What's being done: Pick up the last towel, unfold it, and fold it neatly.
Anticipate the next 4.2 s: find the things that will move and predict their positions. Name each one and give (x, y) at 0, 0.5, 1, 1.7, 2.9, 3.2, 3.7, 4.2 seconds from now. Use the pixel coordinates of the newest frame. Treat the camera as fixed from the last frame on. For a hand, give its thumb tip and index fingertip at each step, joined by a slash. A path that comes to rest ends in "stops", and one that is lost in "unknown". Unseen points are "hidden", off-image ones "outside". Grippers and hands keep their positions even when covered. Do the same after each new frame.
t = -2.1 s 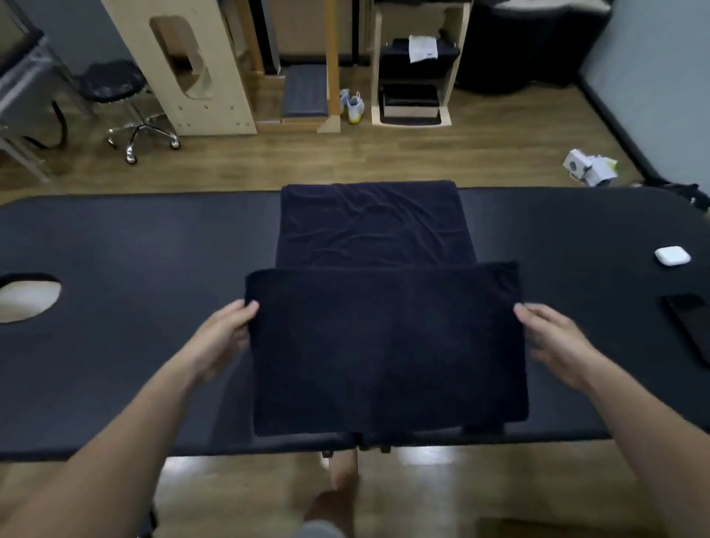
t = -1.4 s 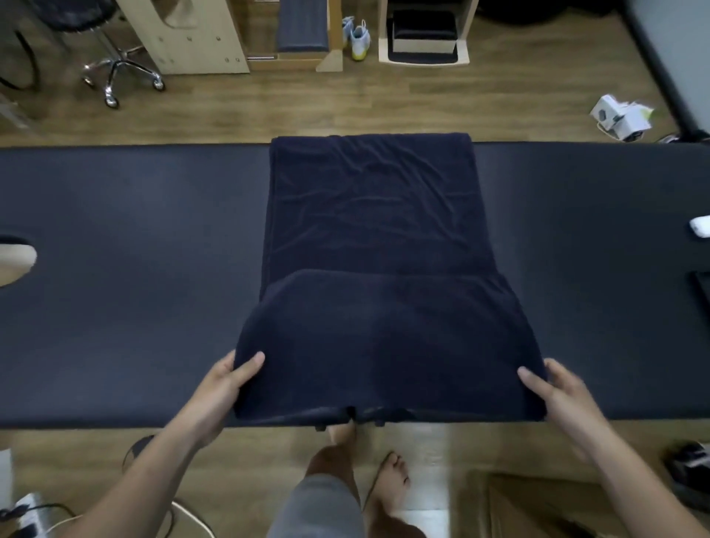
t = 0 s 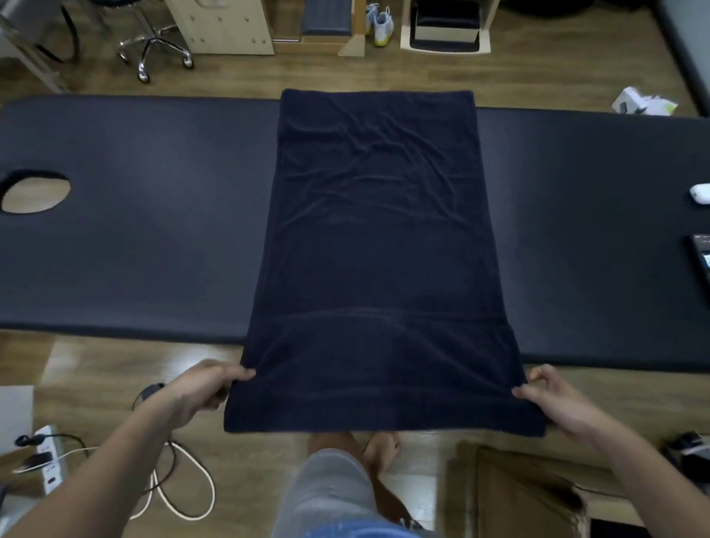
dark navy towel with white logo: (382, 266) (377, 254) (373, 243) (373, 241) (378, 252) (381, 242) (376, 249) (373, 248)
left hand: (253, 378)/(246, 387) (216, 322)/(205, 324) (261, 291)/(254, 295) (266, 266)/(276, 279) (282, 311)/(286, 309) (270, 286)/(277, 285) (278, 308)/(277, 291) (281, 306)/(279, 296)
right hand: (511, 393)/(524, 387) (525, 293)/(518, 295) (481, 332)/(483, 322) (479, 311)/(477, 302) (474, 323)/(474, 324) (495, 300)/(481, 311) (496, 315)/(476, 305) (396, 354)/(405, 336)

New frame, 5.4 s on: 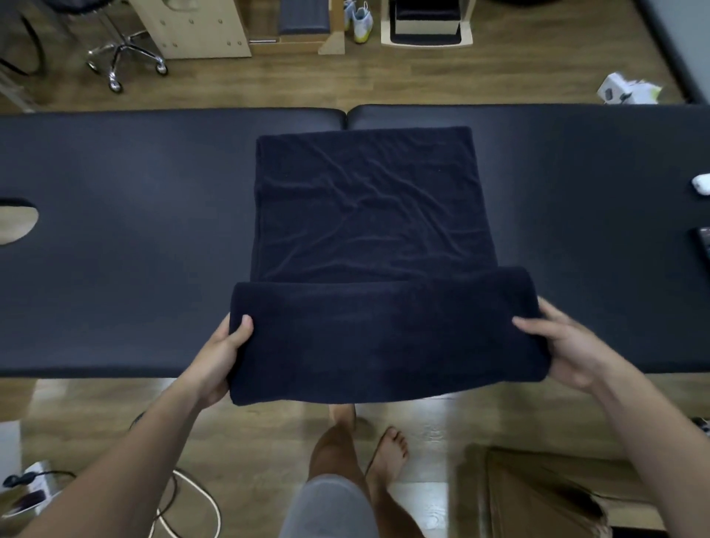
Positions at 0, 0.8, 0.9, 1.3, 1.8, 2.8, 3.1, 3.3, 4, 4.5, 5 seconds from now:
dark navy towel with white logo: (377, 268) (374, 267) (374, 268) (376, 272) (375, 288) (368, 277) (370, 278) (369, 261) (365, 284) (361, 311) (373, 349)
left hand: (253, 310)/(261, 301) (264, 321)/(270, 318) (267, 322)/(271, 319) (250, 326)/(260, 322) (253, 342)/(254, 364) (228, 260)/(259, 295) (252, 355)/(256, 311) (250, 274)/(259, 275) (260, 309)/(258, 305) (246, 379)/(245, 367) (215, 402)/(209, 405)
right hand: (510, 324)/(501, 291) (494, 329)/(502, 312) (486, 322)/(492, 311) (511, 323)/(507, 322) (496, 357)/(501, 360) (497, 258)/(486, 283) (482, 325)/(489, 292) (500, 266)/(503, 263) (484, 296)/(486, 309) (491, 326)/(489, 327) (513, 345)/(497, 329)

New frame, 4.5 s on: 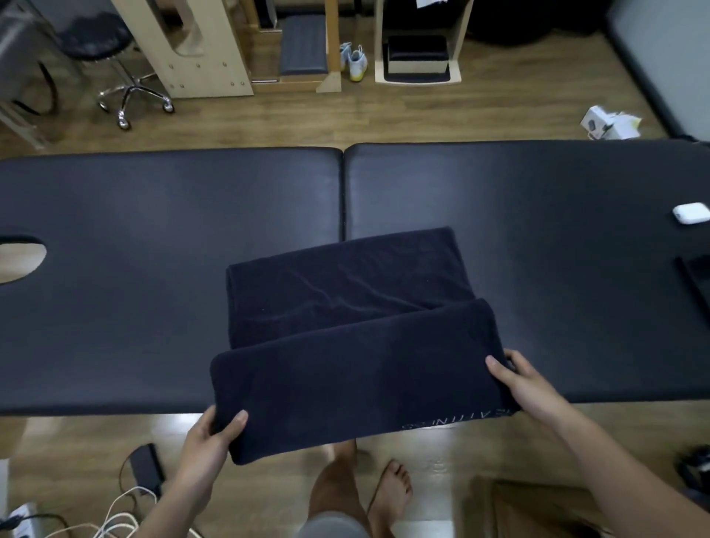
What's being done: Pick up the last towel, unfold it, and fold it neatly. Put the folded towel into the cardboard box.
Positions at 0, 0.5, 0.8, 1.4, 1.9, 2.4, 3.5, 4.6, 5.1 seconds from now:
dark navy towel with white logo: (359, 344) (372, 384) (361, 351) (353, 317) (357, 320) (354, 326) (391, 364) outside outside
left hand: (245, 415)/(245, 403) (214, 440)/(208, 444) (191, 343)/(192, 354) (285, 308)/(269, 285) (347, 312)/(337, 282) (287, 323)/(262, 295) (289, 313)/(285, 310) outside outside
right hand: (487, 358)/(485, 358) (508, 378)/(492, 362) (505, 288)/(499, 294) (402, 285)/(408, 256) (354, 305)/(358, 277) (416, 295)/(429, 274) (517, 390)/(522, 388) outside outside

